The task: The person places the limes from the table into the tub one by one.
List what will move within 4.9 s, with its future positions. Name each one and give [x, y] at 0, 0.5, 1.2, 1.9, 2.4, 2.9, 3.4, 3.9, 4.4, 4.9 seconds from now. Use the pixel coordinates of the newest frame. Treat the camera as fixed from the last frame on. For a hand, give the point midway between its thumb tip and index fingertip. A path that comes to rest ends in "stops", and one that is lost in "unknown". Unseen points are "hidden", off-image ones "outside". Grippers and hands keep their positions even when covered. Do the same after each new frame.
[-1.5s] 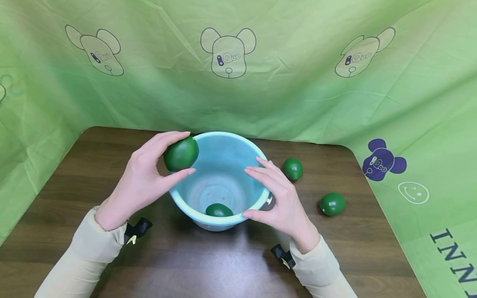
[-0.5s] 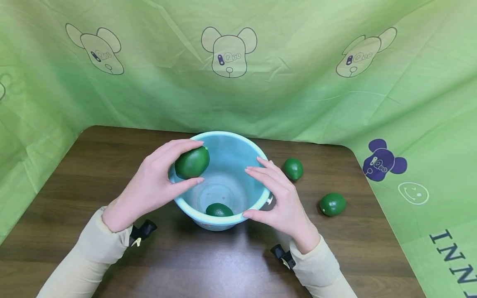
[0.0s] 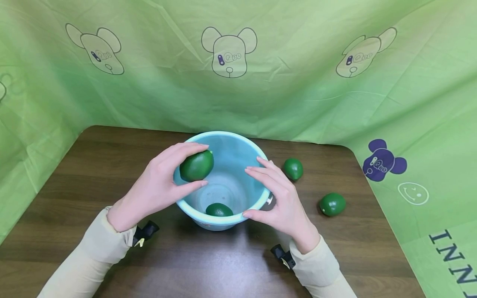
green lime: [196, 166] [198, 169] [199, 171] [218, 185] stops
left hand: [219, 168] [221, 171] [222, 174] [223, 176] [219, 169] [212, 166] [205, 164] [203, 165] [205, 169] [204, 169]

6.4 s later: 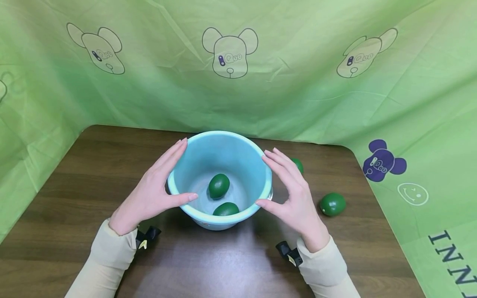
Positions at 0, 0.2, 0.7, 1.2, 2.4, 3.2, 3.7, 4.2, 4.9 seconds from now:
right hand: [272, 180] [276, 176] [289, 170] [306, 161] [345, 153] [361, 150] [370, 149] [370, 152] [373, 157]

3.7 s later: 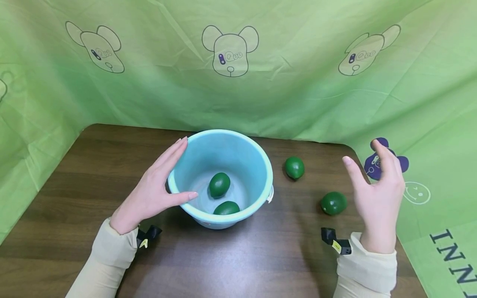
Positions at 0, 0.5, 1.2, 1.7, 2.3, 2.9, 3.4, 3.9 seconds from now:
right hand: [372, 149] [372, 151] [374, 156] [370, 161] [352, 176] [344, 189] [342, 195] [340, 196]

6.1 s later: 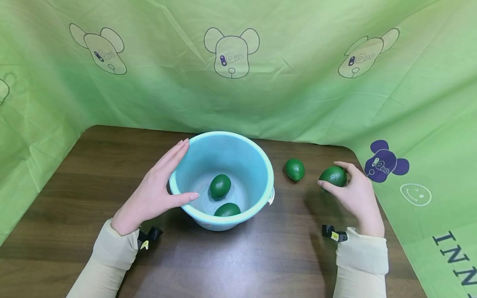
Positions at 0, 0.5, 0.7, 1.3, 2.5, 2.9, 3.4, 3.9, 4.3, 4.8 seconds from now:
green lime: [333, 178] [333, 173] [333, 172] [333, 168] [338, 162] [339, 162] [338, 161] [335, 161] [320, 159] [312, 158]
right hand: [341, 171] [343, 169] [342, 167] [343, 164] [350, 156] [351, 156] [350, 156] [347, 157] [332, 156] [323, 155]

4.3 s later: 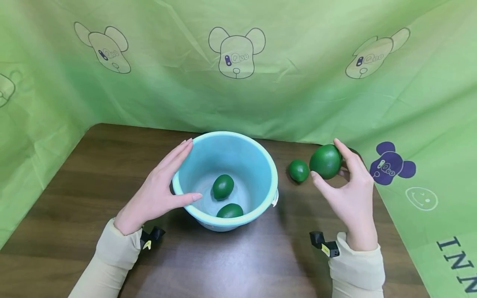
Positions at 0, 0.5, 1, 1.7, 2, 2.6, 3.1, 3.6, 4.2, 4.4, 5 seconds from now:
green lime: [326, 161] [317, 161] [313, 161] [304, 161] [301, 161] [292, 164] [284, 166] [274, 167] [266, 167] [264, 167] [256, 167]
right hand: [338, 159] [328, 158] [324, 158] [314, 158] [311, 158] [302, 160] [294, 163] [284, 163] [275, 164] [274, 164] [265, 165]

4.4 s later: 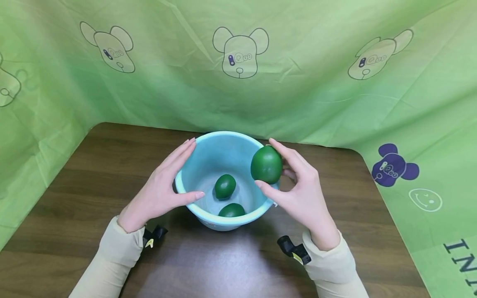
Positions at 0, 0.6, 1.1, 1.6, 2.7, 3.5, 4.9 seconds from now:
green lime: [266, 166] [258, 166] [248, 168] [239, 169] [230, 169] [208, 204] [208, 204]
right hand: [277, 162] [268, 163] [257, 165] [247, 166] [237, 166] [237, 164] [249, 160]

